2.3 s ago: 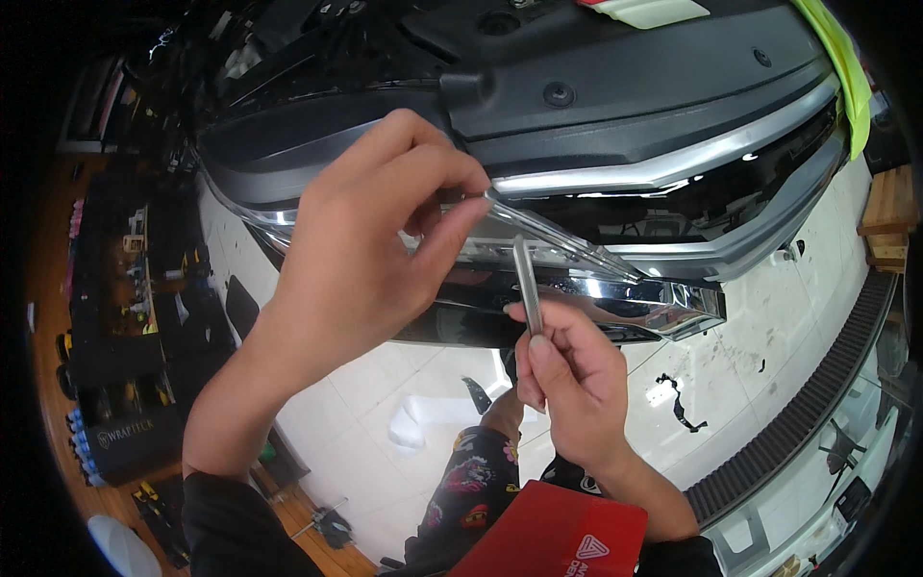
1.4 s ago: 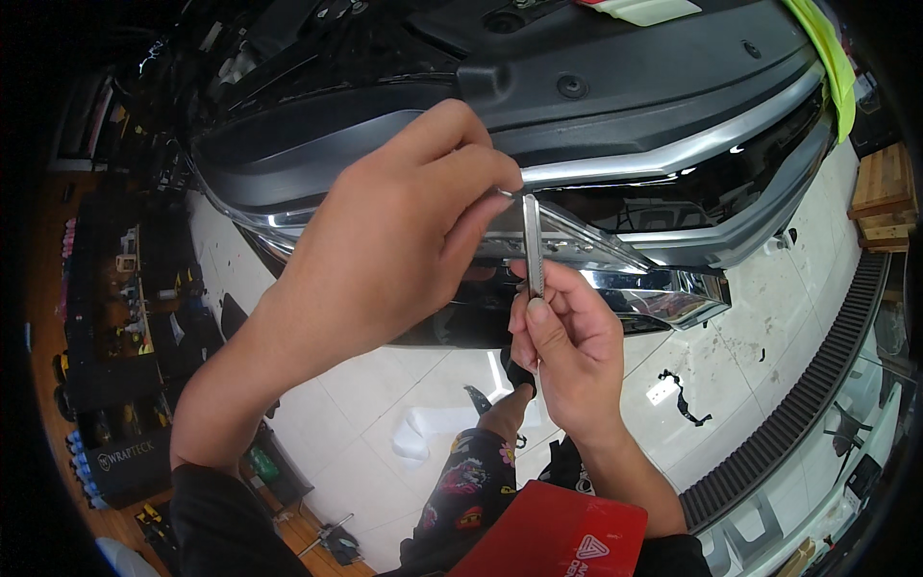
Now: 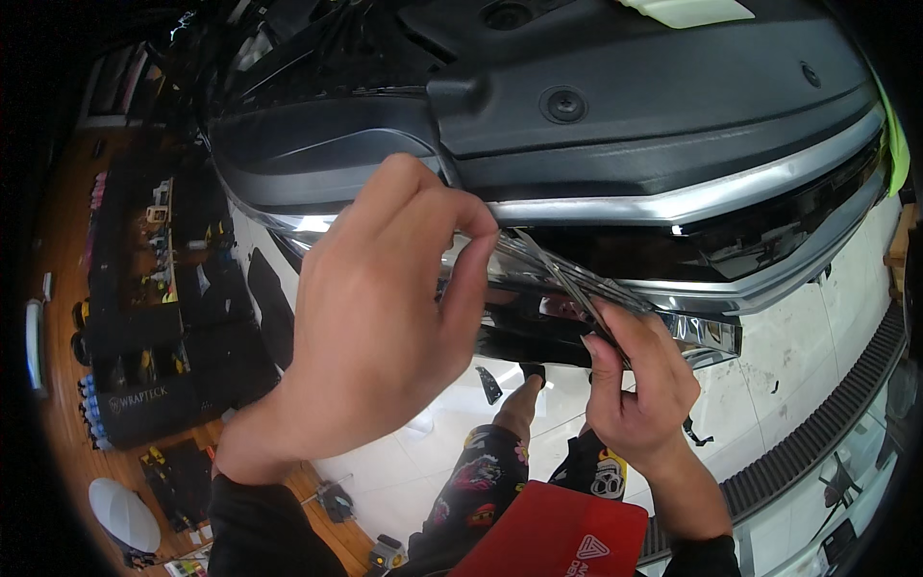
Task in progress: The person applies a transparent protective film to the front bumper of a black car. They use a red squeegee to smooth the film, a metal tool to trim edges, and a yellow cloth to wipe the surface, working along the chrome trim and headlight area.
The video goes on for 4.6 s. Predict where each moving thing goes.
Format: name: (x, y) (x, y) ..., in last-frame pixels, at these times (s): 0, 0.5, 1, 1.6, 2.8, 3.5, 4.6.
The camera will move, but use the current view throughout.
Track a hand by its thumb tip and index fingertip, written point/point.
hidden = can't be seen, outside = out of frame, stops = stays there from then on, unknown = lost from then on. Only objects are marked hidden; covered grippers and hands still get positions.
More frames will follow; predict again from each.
slim silver utility knife: (574, 294) (575, 298) (572, 294) (568, 294) (581, 309) (588, 309) (528, 372)
left hand: (460, 248)/(469, 233) (453, 247)/(463, 232) (457, 247)/(468, 233) (464, 249)/(476, 233) (462, 247)/(476, 232) (463, 248)/(476, 236) (497, 436)/(529, 379)
right hand: (591, 338)/(600, 300) (590, 338)/(596, 297) (590, 335)/(596, 293) (584, 334)/(592, 290) (591, 344)/(598, 302) (597, 343)/(604, 303) (547, 421)/(537, 374)

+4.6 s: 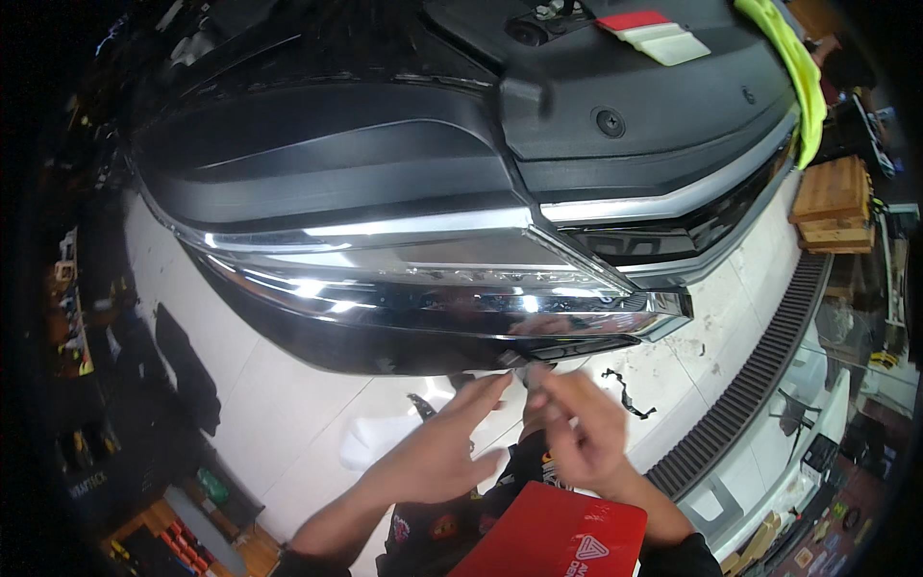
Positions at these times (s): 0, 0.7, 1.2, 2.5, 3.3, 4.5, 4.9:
slim silver utility knife: (525, 374) (309, 371) (317, 376) (326, 378) stops
red square squeegee: (555, 541) (665, 369) (684, 302) (677, 294) (691, 294) (698, 268) (685, 280)
left hand: (506, 445)/(517, 383) (280, 354)/(363, 359) (298, 373)/(377, 369) (315, 380)/(379, 365) (303, 378)/(375, 364) stops
right hand: (551, 415)/(539, 372) (598, 389)/(605, 372) (619, 313)/(600, 288) (625, 313)/(609, 262) (652, 308)/(635, 263) (685, 303)/(663, 253) (646, 313)/(620, 263)

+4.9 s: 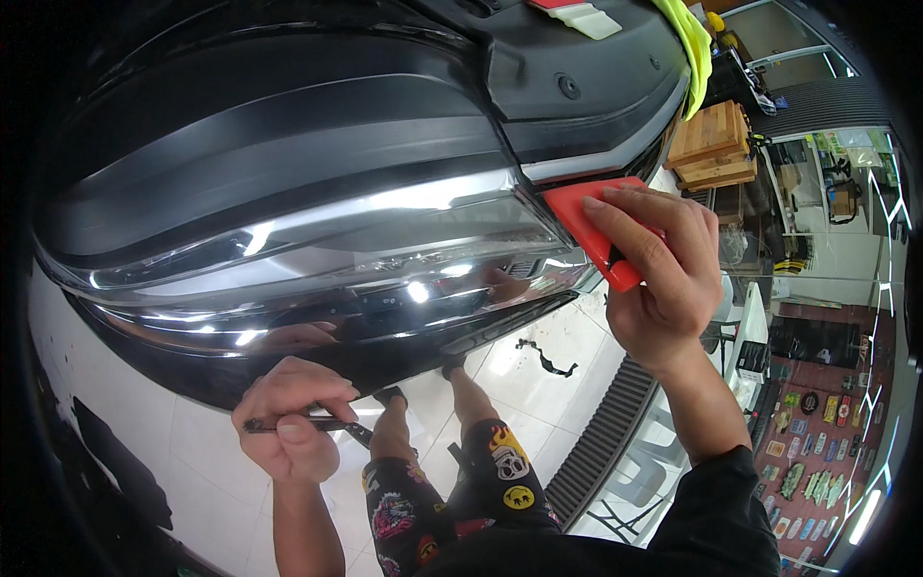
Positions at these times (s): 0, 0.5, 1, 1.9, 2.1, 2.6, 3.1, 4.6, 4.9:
slim silver utility knife: (297, 424) (298, 423) (302, 415) (308, 412) (310, 405) (309, 405) hidden (635, 551) (593, 570)
red square squeegee: (601, 228) (632, 241) (586, 250) (579, 265) (566, 243) (547, 285) outside (592, 491) (557, 505)
left hand: (282, 429)/(341, 389) (285, 423)/(341, 387) (294, 416)/(343, 380) (302, 403)/(339, 374) (309, 401)/(343, 370) (306, 378)/(339, 367) (297, 317)/(322, 338) (683, 523)/(678, 517) (654, 556)/(649, 541)
right hand: (608, 253)/(593, 207) (632, 216)/(628, 207) (584, 237)/(586, 218) (592, 279)/(589, 230) (587, 273)/(580, 220) (594, 333)/(600, 272) unknown

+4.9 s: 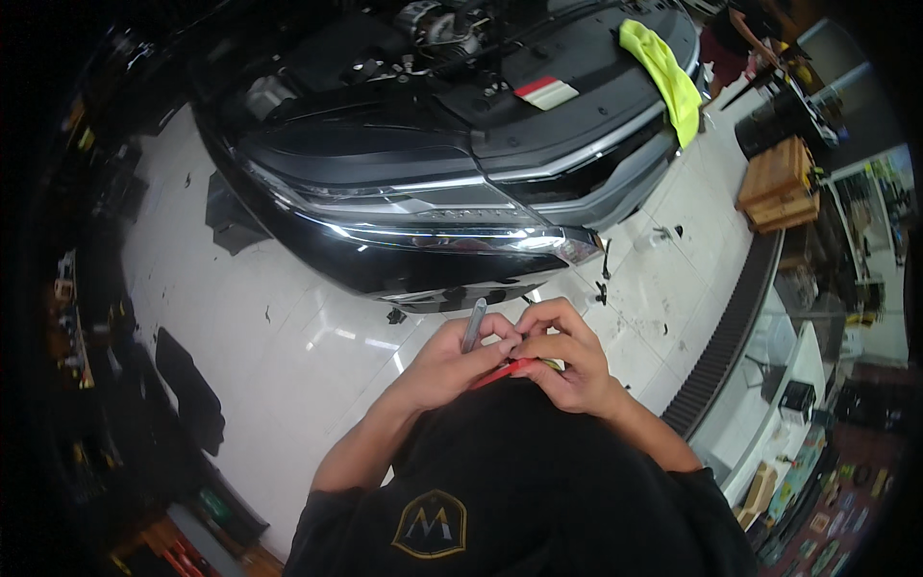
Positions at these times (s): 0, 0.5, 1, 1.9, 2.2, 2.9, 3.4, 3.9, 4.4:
slim silver utility knife: (472, 329) (448, 305) (426, 294) (358, 389) (372, 367) (323, 265) (318, 301) (342, 297) (345, 313)
red square squeegee: (505, 371) (486, 358) (469, 382) (494, 514) stops
yellow microfiber cloth: (666, 75) (666, 75) (666, 75) (661, 66) (680, 78) (553, 242) (551, 227) (553, 226) (561, 231)
left hand: (509, 344)/(519, 351) (486, 337)/(494, 341) (446, 304)/(448, 317) (366, 388)/(367, 394) (378, 369)/(378, 371) (339, 257)/(339, 240) (335, 292)/(335, 276) (360, 293)/(360, 275) (361, 309)/(360, 290)
right hand: (515, 371)/(514, 355) (492, 365)/(497, 347) (471, 406)/(468, 398) (668, 96)/(690, 94) (715, 95)/(708, 95) (550, 226)/(540, 206) (537, 222)/(520, 201) (542, 226)/(528, 200) (546, 226)/(529, 202)

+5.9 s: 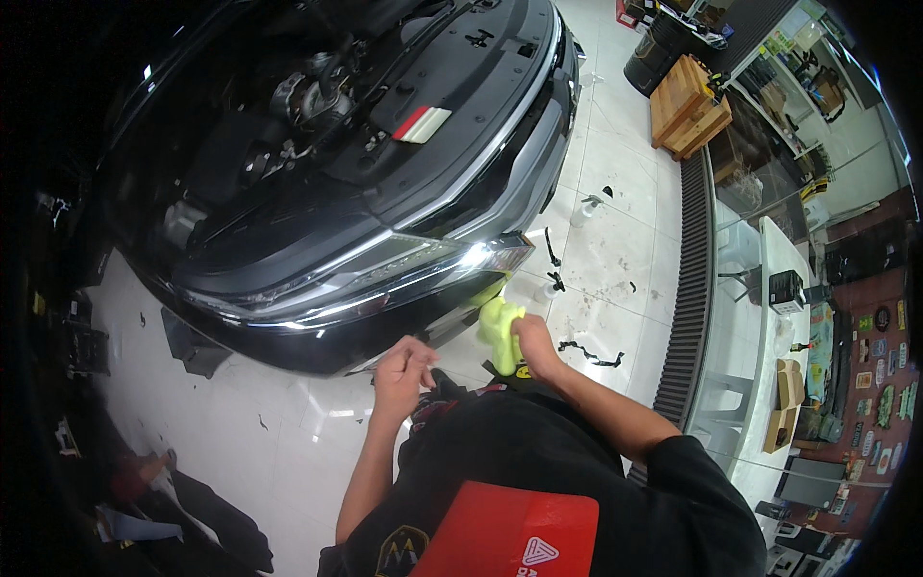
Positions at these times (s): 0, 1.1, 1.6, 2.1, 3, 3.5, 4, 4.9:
slim silver utility knife: hidden (546, 242) (534, 301) (526, 290) (543, 265) (565, 176) (530, 260) (476, 308)
yellow microfiber cloth: (500, 332) (536, 196) (509, 238) (527, 233) (519, 209) (543, 140) (512, 195) (476, 248)
left hand: (426, 352)/(436, 357) (565, 240)/(557, 237) (551, 295)/(538, 284) (548, 285)/(533, 273) (564, 260)/(547, 249) (581, 178)/(565, 163) (548, 260)/(526, 242) (497, 312)/(494, 294)
right hand: (507, 323)/(501, 329) (520, 159)/(508, 154) (505, 219)/(493, 205) (521, 187)/(507, 182) (514, 169)/(503, 173) (532, 102)/(527, 103) (507, 160)/(498, 160) (492, 216)/(488, 202)

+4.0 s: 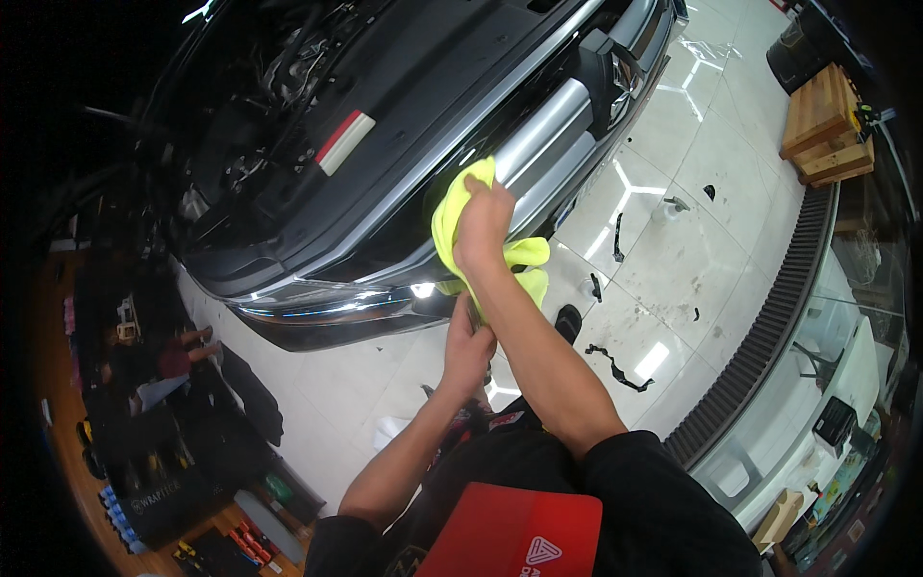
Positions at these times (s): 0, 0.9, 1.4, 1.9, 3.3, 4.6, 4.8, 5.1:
slim silver utility knife: (473, 313) (401, 345) hidden hidden hidden hidden hidden hidden
red square squeegee: (513, 541) (513, 541) (513, 541) (513, 541) (513, 541) (384, 295) stops
yellow microfiber cloth: (464, 231) (419, 280) (367, 312) (383, 348) (432, 347) (417, 345) stops
left hand: (494, 321)/(483, 286) (418, 357)/(423, 337) (360, 353)/(374, 344) (379, 389)/(384, 386) (389, 379)/(388, 361) (348, 346)/(349, 334) stops
right hand: (468, 179)/(457, 177) (432, 254)/(446, 227) (366, 281)/(380, 253) (392, 329)/(386, 307) (385, 394)/(391, 377) (389, 301)/(390, 288) (392, 300)/(390, 289) (384, 291)/(382, 283)

